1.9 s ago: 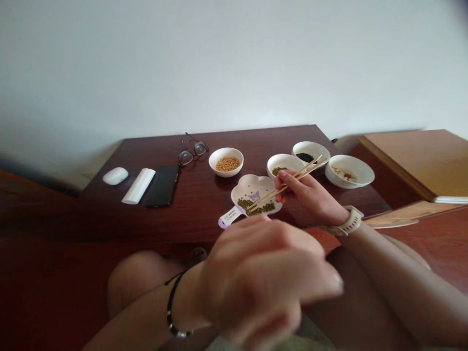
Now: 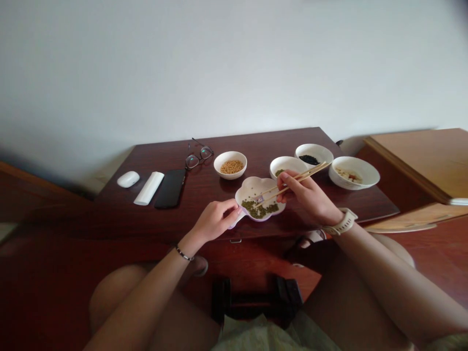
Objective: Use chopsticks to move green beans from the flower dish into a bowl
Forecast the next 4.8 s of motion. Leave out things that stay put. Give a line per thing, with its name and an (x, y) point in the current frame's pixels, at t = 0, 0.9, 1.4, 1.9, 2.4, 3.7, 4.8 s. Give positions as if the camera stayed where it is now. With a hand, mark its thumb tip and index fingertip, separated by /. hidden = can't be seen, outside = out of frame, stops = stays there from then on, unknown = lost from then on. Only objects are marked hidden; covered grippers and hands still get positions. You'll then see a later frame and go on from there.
wooden chopsticks: (292, 183) (283, 183) (287, 181) (287, 181) (280, 185) (279, 186) (282, 183)
left hand: (242, 210)/(234, 220) (185, 181)/(168, 175) (189, 182)/(171, 174) (189, 182)/(172, 173) (229, 199)/(229, 207) (239, 208)/(239, 214) (240, 208)/(239, 214)
right hand: (280, 175)/(280, 187) (275, 174)/(273, 188) (277, 172)/(276, 185) (276, 173)/(275, 185) (268, 179)/(267, 190) (268, 178)/(268, 191) (274, 174)/(274, 189)

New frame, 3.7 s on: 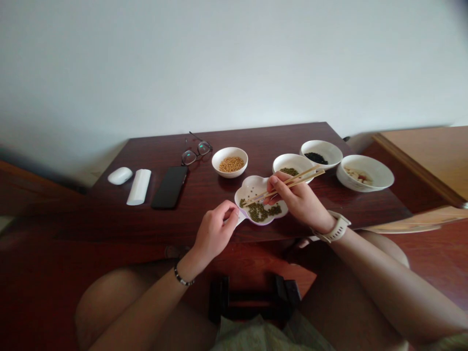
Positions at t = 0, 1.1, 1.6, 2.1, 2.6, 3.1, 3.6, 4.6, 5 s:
wooden chopsticks: (284, 187) (287, 184) (308, 182) (321, 177) (323, 176) (307, 176) (292, 185) stops
flower-shaped dish with handle: (260, 200) (261, 200) (260, 198) (253, 188) stops
left hand: (239, 210)/(238, 216) (239, 211)/(239, 216) (243, 211)/(239, 225) (237, 211)/(234, 222) (237, 216)/(232, 228) stops
right hand: (271, 178)/(270, 192) (279, 174)/(277, 190) (297, 173)/(292, 188) (318, 161)/(305, 179) (304, 168)/(298, 187) (296, 166)/(291, 185) (282, 174)/(279, 190) (281, 176)/(278, 192) (288, 171)/(282, 189)

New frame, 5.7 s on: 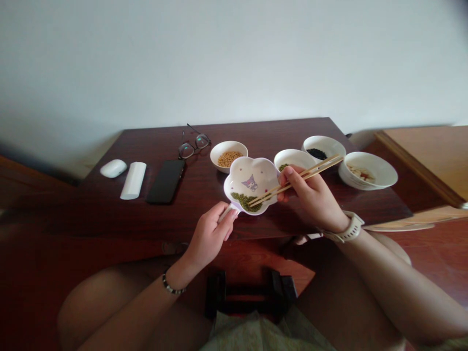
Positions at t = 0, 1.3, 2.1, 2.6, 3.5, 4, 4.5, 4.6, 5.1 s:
wooden chopsticks: (295, 181) (295, 180) (295, 181) (341, 156) (344, 158) (319, 170) (298, 176) stops
right hand: (286, 168)/(282, 186) (287, 167)/(281, 184) (288, 167)/(283, 184) (342, 138)/(333, 155) (339, 143)/(332, 159) (310, 157)/(302, 176) (288, 164)/(283, 182) stops

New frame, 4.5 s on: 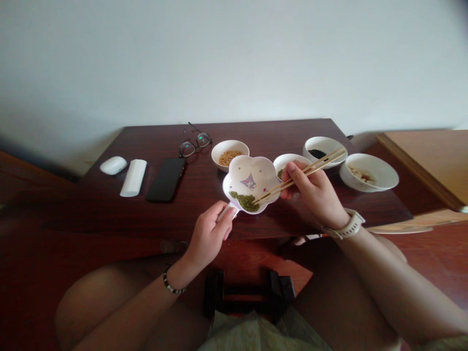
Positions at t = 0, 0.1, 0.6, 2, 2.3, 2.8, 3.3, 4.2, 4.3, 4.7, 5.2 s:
wooden chopsticks: (299, 176) (300, 177) (301, 177) (324, 167) (370, 152) (313, 173) (313, 172) (320, 172) (322, 171) (314, 173) (308, 175)
right hand: (290, 164)/(284, 182) (291, 163)/(285, 181) (292, 163)/(285, 181) (322, 148)/(311, 168) (370, 135)/(359, 151) (303, 159)/(296, 178) (300, 159)/(296, 178) (307, 161)/(303, 179) (308, 160)/(303, 178) (302, 161)/(298, 179) (297, 164)/(293, 181)

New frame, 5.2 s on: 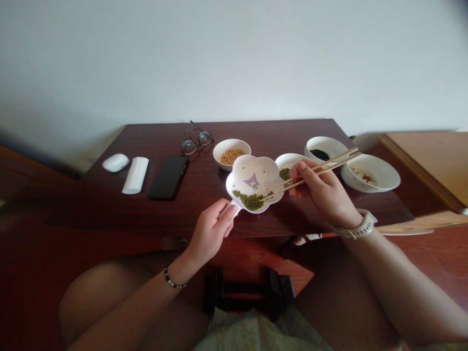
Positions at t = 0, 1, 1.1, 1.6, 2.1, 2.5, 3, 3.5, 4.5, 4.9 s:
wooden chopsticks: (309, 175) (307, 176) (310, 174) (306, 178) (304, 177) (308, 176) (353, 157) (318, 172) (302, 179) (301, 178)
right hand: (299, 163)/(294, 180) (298, 164)/(294, 181) (301, 162)/(297, 180) (296, 164)/(293, 182) (295, 166)/(289, 183) (301, 163)/(294, 181) (352, 140)/(345, 157) (310, 158)/(302, 175) (295, 166)/(288, 182) (295, 165)/(289, 183)

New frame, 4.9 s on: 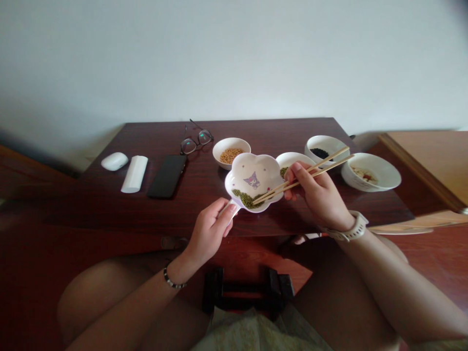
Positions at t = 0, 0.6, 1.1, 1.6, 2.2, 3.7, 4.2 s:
wooden chopsticks: (301, 176) (300, 178) (300, 179) (301, 179) (317, 172) (302, 178) (351, 155)
right hand: (295, 164)/(289, 182) (293, 166)/(287, 184) (292, 166)/(285, 185) (293, 167)/(286, 185) (311, 156)/(304, 175) (294, 164)/(288, 183) (350, 138)/(343, 154)

